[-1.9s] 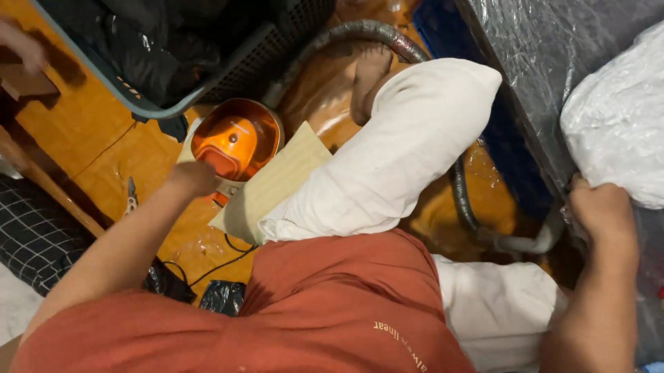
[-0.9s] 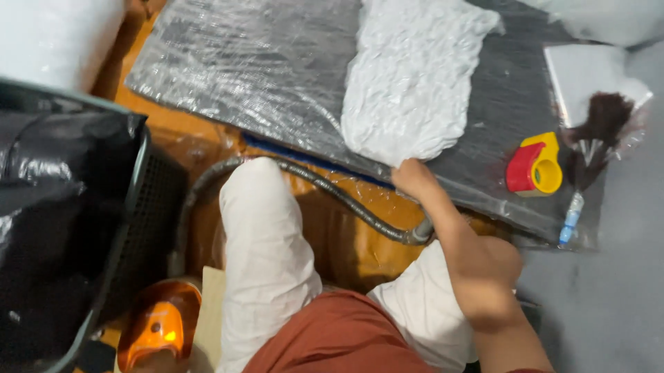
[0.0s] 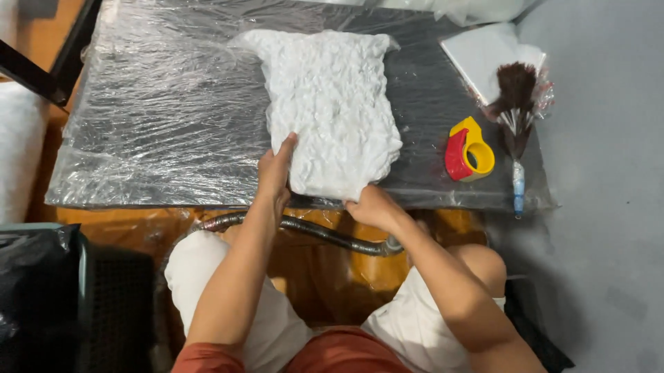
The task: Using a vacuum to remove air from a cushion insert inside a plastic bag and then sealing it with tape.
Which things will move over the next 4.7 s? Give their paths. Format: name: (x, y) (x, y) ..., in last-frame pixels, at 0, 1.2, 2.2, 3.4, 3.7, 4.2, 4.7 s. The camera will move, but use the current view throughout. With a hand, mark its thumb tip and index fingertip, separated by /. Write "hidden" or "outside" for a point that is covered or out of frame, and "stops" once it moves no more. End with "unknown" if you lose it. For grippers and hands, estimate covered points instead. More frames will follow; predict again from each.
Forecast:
white cushion insert in clear plastic bag: (332, 112) (315, 110) (336, 107) (331, 105) (336, 106) (334, 103) (334, 101)
left hand: (296, 132)/(291, 145) (290, 137)/(286, 158) (374, 170)/(369, 143) (335, 192)/(332, 195) (336, 185)/(334, 192) (336, 195)/(337, 198) (336, 193)/(334, 197)
right hand: (346, 201)/(353, 199) (337, 201)/(334, 208) (330, 204)/(330, 215) (336, 199)/(344, 206) (337, 203)/(342, 202) (329, 234)/(338, 207) (327, 238)/(338, 212)

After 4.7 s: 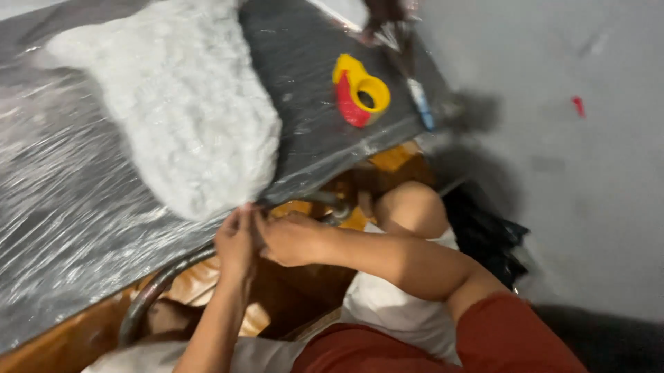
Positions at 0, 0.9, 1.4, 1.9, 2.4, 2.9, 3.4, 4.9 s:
white cushion insert in clear plastic bag: (187, 109) (205, 110) (205, 111) (180, 113) (200, 132) (202, 136) (201, 143) (221, 136)
thin strip of clear tape: hidden hidden hidden hidden (267, 200) (264, 205) (264, 207) (252, 219)
left hand: (247, 203)/(249, 205) (241, 203)/(251, 207) (248, 203)/(256, 207) (250, 200)/(257, 202) (251, 204)/(267, 204) (237, 202)/(259, 200) (242, 206)/(263, 219) (243, 216)/(264, 214)
right hand: (263, 250)/(262, 218) (628, 77)/(638, 70) unknown

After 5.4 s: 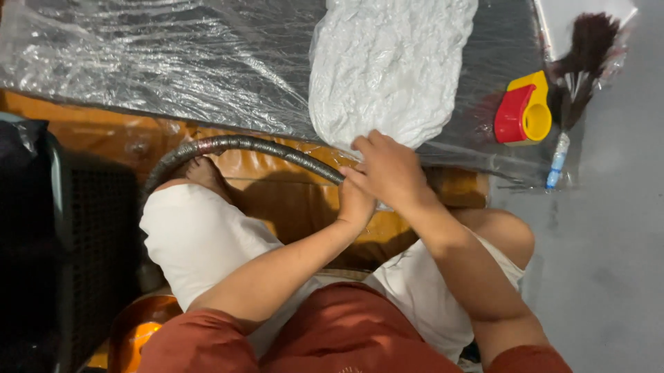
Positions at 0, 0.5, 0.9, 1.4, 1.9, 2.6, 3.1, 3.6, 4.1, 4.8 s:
white cushion insert in clear plastic bag: (389, 62) (393, 58) (390, 73) (388, 79) (384, 81) (388, 78) (395, 73) (408, 49) (423, 21) (412, 23)
thin strip of clear tape: (352, 157) (368, 157) (391, 167) (389, 169) (380, 170) (381, 167) (382, 161) hidden hidden hidden
left hand: (372, 164)/(379, 171) (373, 173)/(384, 174) (381, 169)/(392, 175) (383, 165)/(393, 173) (376, 166)/(385, 177) (375, 166)/(384, 169) (384, 172)/(372, 174) (386, 169)/(381, 149) (397, 167)/(394, 133) (371, 135)/(386, 132)
right hand: (348, 172)/(358, 151) (369, 151)/(371, 150) (404, 170)/(402, 172) (393, 168)/(392, 171) (373, 170)/(370, 173) (387, 168)/(387, 161) (380, 162)/(385, 157) (387, 148)/(399, 151) (392, 131)/(408, 144) (384, 139)/(385, 142)

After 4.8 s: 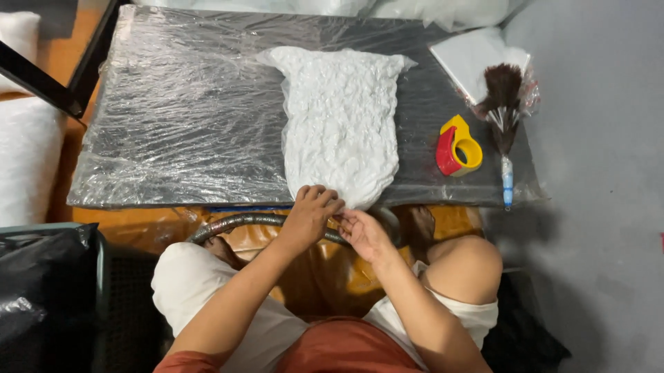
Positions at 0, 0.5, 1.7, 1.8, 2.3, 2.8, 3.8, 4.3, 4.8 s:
left hand: (330, 209)/(343, 205) (327, 214)/(338, 193) (337, 198)/(342, 176) (338, 204)/(338, 182) (348, 195)/(338, 172) (342, 214)/(349, 157) (348, 200)/(336, 165) (354, 197)/(357, 149) (349, 205)/(351, 151)
right hand: (345, 209)/(347, 211) (348, 205)/(348, 213) (342, 209)/(343, 175) (338, 214)/(345, 178) (343, 207)/(353, 173) (351, 192)/(365, 174) (353, 175)/(362, 178) (354, 167)/(358, 170) (349, 170)/(358, 150)

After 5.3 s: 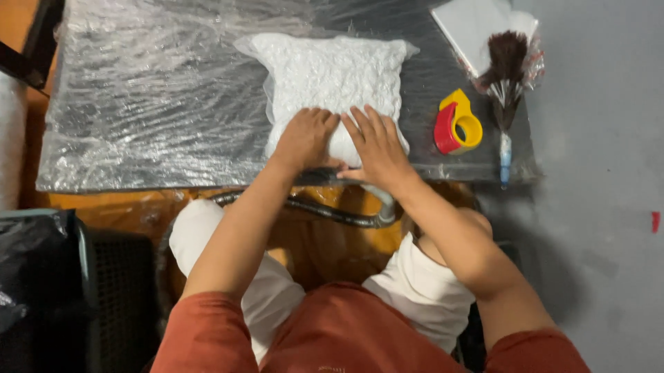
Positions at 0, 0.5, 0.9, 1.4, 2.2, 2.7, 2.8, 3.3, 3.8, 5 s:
white cushion insert in clear plastic bag: (334, 98) (330, 106) (332, 107) (341, 105) (337, 95) (330, 101) (331, 100) (342, 101) (343, 87) (340, 81)
left hand: (340, 166)/(337, 117) (345, 174)/(335, 131) (353, 167)/(334, 136) (355, 116)/(330, 113) (347, 154)/(344, 87) (345, 156)/(342, 98) (345, 163)/(341, 105) (353, 132)/(332, 95) (353, 81)/(341, 35) (347, 48)/(325, 53)
right hand: (341, 176)/(343, 113) (350, 172)/(345, 118) (353, 170)/(352, 123) (359, 135)/(353, 111) (359, 124)/(353, 81) (355, 159)/(359, 90) (354, 160)/(358, 97) (353, 83)/(359, 76) (350, 42)/(354, 44) (340, 35)/(353, 38)

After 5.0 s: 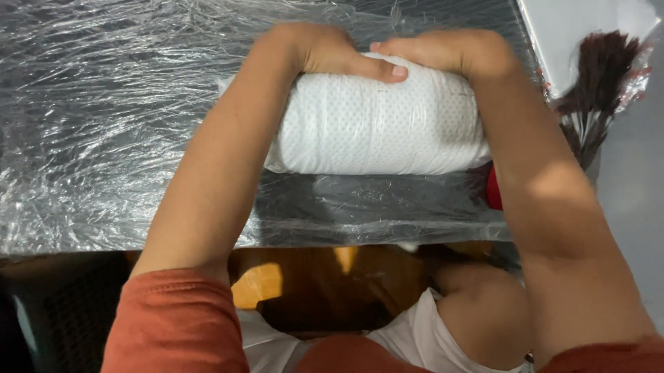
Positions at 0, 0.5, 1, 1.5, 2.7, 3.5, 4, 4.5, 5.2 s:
white cushion insert in clear plastic bag: (373, 116) (381, 144) (397, 190) (393, 193) (388, 159) (393, 161) (387, 162) (375, 167) (332, 172)
left hand: (396, 81)/(355, 71) (407, 167)/(379, 93) (385, 262)/(399, 138) (371, 254)/(388, 156) (361, 215)/(379, 153) (355, 217)/(383, 157) (355, 206)/(381, 161) (359, 190)/(377, 164) outside
right hand: (382, 51)/(397, 49) (398, 98)/(404, 82) (394, 210)/(418, 157) (380, 234)/(419, 172) (390, 217)/(407, 157) (390, 225)/(400, 146) (387, 222)/(391, 150) (379, 230)/(386, 168) (379, 223)/(393, 170)

